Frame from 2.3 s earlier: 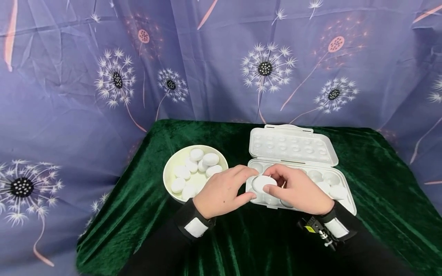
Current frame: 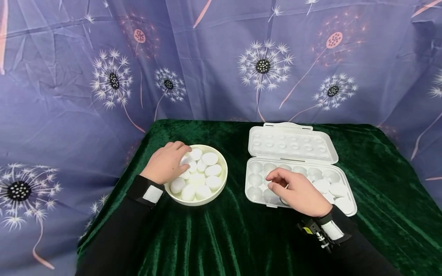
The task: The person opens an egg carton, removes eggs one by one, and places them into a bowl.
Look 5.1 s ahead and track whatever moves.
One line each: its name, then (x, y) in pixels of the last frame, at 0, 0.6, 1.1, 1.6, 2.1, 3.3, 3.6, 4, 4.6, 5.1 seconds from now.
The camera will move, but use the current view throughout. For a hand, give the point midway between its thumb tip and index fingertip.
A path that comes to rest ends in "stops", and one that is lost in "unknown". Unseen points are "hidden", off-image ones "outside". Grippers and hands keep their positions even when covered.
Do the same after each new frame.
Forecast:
white egg: (303, 184) (303, 184) (303, 184) (300, 186) (289, 180) (227, 177) (212, 171) (198, 173) (198, 177) (196, 177)
left hand: (192, 158) (233, 174) (258, 187) (259, 193) (260, 191) (233, 177) (214, 171) (201, 172) (200, 173) (210, 171)
right hand: (270, 183) (294, 182) (303, 181) (300, 184) (289, 177) (252, 183) (257, 182) (259, 185) (261, 185) (298, 177)

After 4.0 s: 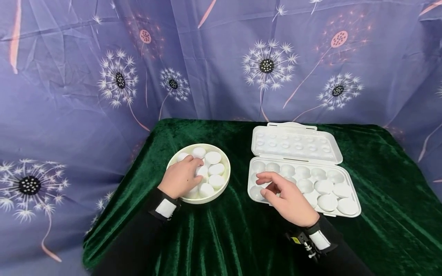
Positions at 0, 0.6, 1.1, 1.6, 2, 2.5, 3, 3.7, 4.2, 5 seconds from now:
white egg: (324, 186) (324, 186) (324, 186) (324, 186) (319, 186) (318, 186) (283, 183) (252, 188) (235, 180) (198, 166)
left hand: (204, 171) (203, 172) (213, 170) (241, 178) (253, 185) (254, 188) (261, 189) (258, 188) (238, 181) (198, 167)
right hand: (261, 184) (263, 184) (300, 177) (323, 178) (319, 185) (318, 185) (284, 183) (257, 188) (258, 183) (267, 184)

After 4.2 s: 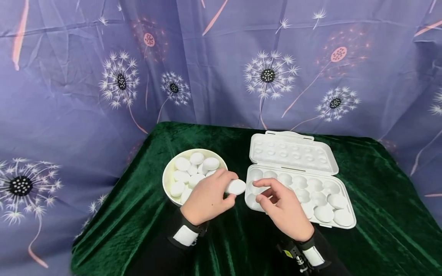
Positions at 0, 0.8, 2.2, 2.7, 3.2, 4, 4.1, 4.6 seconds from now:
white egg: (235, 187) (197, 171) hidden (199, 171) stops
white egg: (337, 201) (337, 201) (337, 201) (339, 200) (340, 199) (340, 194) (340, 192) (307, 192)
left hand: (237, 188) (197, 172) (220, 173) (270, 192) (281, 197) (276, 199) (275, 198) (273, 194)
right hand: (257, 191) (266, 192) (281, 188) (308, 192) (339, 192) (339, 189) (339, 186) (307, 189)

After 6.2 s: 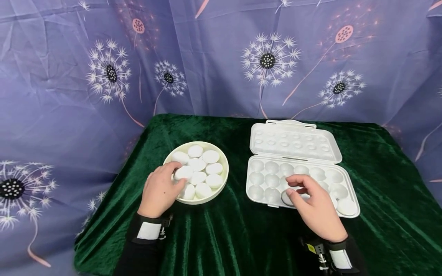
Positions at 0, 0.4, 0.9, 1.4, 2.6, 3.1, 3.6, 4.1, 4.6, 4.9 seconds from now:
white egg: (347, 207) (347, 207) hidden hidden (350, 201) (276, 194) (250, 200) (243, 200) (218, 184) (205, 176)
left hand: (187, 172) (187, 173) (201, 179) (255, 206) (252, 203) (258, 204) (259, 201) (250, 201) (223, 184) (209, 177)
right hand: (289, 185) (295, 187) (303, 188) (324, 190) (350, 195) (283, 192) (258, 199) (255, 199) (266, 195) (268, 194)

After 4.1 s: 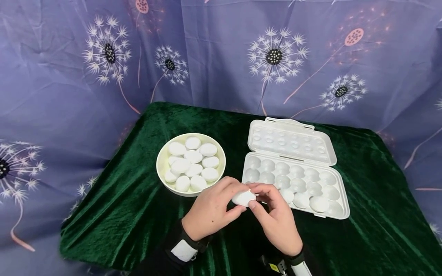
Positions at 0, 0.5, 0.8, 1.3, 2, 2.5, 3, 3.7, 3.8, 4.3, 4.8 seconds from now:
white egg: (244, 198) (219, 179) (206, 170) (202, 169) (200, 170) stops
white egg: (285, 196) (285, 196) (285, 196) (285, 196) (285, 196) (285, 196) (284, 195) (266, 193) (260, 193) (253, 193) (229, 171)
left hand: (249, 198) (222, 179) (207, 171) (204, 170) (225, 178) (247, 195) (250, 199) (254, 196) (256, 196) (259, 194) (234, 171)
right hand: (254, 197) (265, 194) (267, 193) (268, 192) (280, 190) (294, 190) (287, 193) (271, 187) (266, 187) (260, 186) (263, 185)

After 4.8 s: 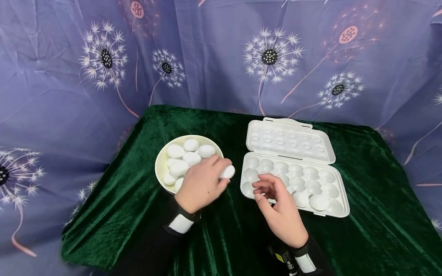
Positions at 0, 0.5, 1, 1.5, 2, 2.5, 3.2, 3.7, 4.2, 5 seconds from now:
white egg: (226, 172) (214, 163) (208, 163) stops
white egg: (301, 199) (301, 199) (301, 199) (301, 199) (301, 199) (300, 198) (298, 197) (293, 193) (258, 203) (197, 159)
left hand: (231, 172) (219, 164) (212, 162) (224, 168) (248, 190) (256, 197) (254, 201) (254, 201) (264, 205) (204, 158)
right hand: (261, 185) (261, 190) (260, 192) (271, 189) (307, 190) (307, 193) (297, 194) (294, 190) (264, 198) (267, 196)

